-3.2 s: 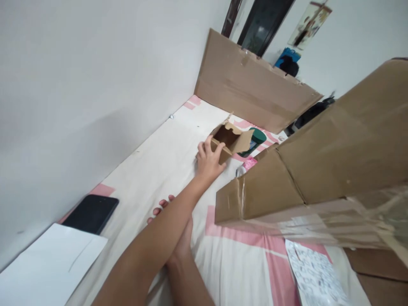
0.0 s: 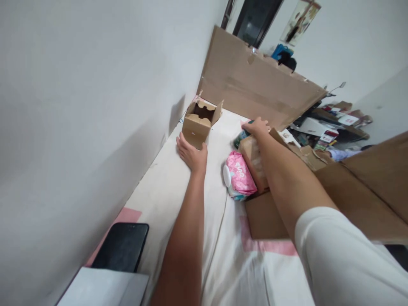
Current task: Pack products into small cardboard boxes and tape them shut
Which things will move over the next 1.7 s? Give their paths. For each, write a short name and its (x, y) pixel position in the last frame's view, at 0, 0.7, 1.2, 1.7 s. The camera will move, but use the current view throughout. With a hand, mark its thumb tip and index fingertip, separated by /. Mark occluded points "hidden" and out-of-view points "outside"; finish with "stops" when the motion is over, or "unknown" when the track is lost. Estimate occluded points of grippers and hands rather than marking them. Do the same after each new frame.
small open cardboard box: (200, 122) (189, 118) hidden hidden
green canister with blue label: (244, 136) (206, 135) (255, 199) outside
right hand: (245, 118)/(256, 118) (200, 130)/(200, 109) (264, 238)/(326, 192) unknown

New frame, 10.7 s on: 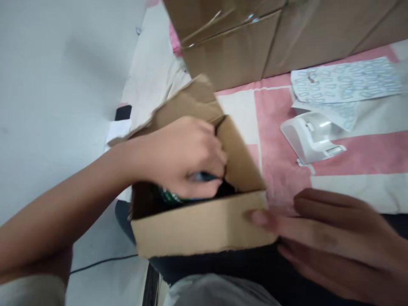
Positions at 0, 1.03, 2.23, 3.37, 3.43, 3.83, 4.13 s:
small open cardboard box: (194, 183) (207, 172) (211, 108) stops
green canister with blue label: (182, 189) hidden (208, 105) stops
white tape dispenser: (312, 139) (312, 139) (322, 140) (317, 144) stops
left hand: (197, 202)/(205, 180) (202, 223)/(219, 173) (333, 162)/(333, 109) (320, 164)/(332, 116) (318, 163)/(331, 117) (316, 163)/(330, 117) (314, 161)/(330, 117)
right hand: (288, 233)/(257, 225) (254, 139)/(259, 118) (344, 112)/(350, 125) (339, 133)/(337, 133) (334, 135)/(336, 140) (340, 142)/(340, 148) (341, 150)/(340, 153)

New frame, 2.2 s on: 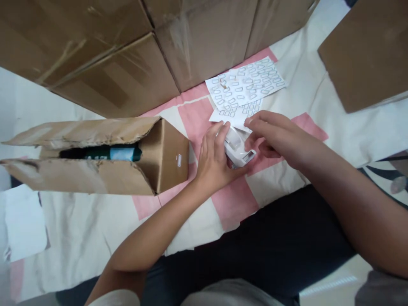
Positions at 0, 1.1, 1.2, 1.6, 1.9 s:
left hand: (254, 163)/(232, 123) (248, 164)/(235, 128) (246, 164)/(235, 128) stops
right hand: (242, 122)/(251, 131) (242, 144)/(245, 141) (242, 144)/(247, 145) (249, 148)/(250, 153) (253, 154)/(252, 158)

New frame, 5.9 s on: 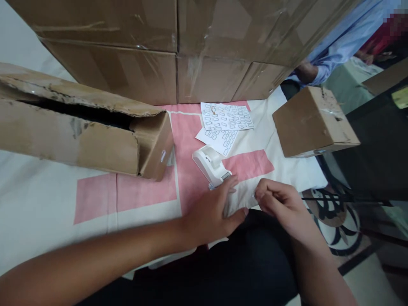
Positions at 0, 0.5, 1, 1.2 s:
strip of clear tape: (250, 197) (216, 186) hidden hidden
left hand: (249, 212)/(240, 178) (236, 155)/(236, 164) unknown
right hand: (255, 190)/(264, 206) (227, 186)/(235, 202) unknown

